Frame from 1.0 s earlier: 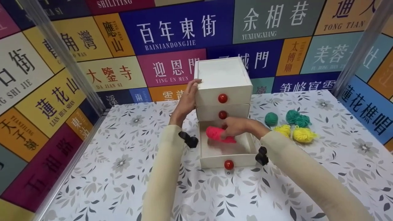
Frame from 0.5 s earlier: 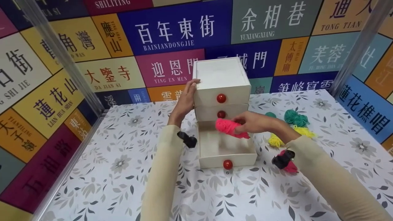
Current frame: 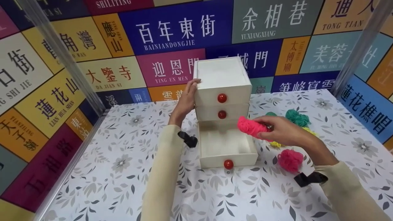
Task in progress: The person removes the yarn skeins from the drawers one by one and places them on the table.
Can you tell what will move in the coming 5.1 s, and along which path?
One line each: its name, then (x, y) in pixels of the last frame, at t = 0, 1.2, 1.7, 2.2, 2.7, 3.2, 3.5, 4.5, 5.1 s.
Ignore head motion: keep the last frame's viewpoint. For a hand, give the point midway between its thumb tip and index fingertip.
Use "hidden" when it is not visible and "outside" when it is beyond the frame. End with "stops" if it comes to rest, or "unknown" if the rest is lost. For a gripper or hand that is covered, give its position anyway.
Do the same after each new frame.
elongated red-pink yarn skein: (254, 128) (315, 154) (322, 159) stops
white drawer with red knob: (227, 150) (227, 150) (227, 150) (227, 150) (227, 150) (227, 150) (227, 150) (226, 149) (226, 141)
right hand: (259, 126) (318, 152) (324, 156) (320, 143) (285, 133) (252, 147) (243, 158) (226, 160) (227, 150)

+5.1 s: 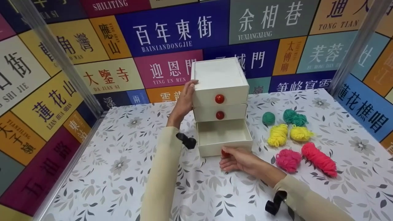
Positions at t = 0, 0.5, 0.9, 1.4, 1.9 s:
white drawer with red knob: (225, 142) (223, 137) (221, 133) (221, 129) (221, 127)
right hand: (225, 150) (223, 143) (221, 137) (222, 132) (221, 129)

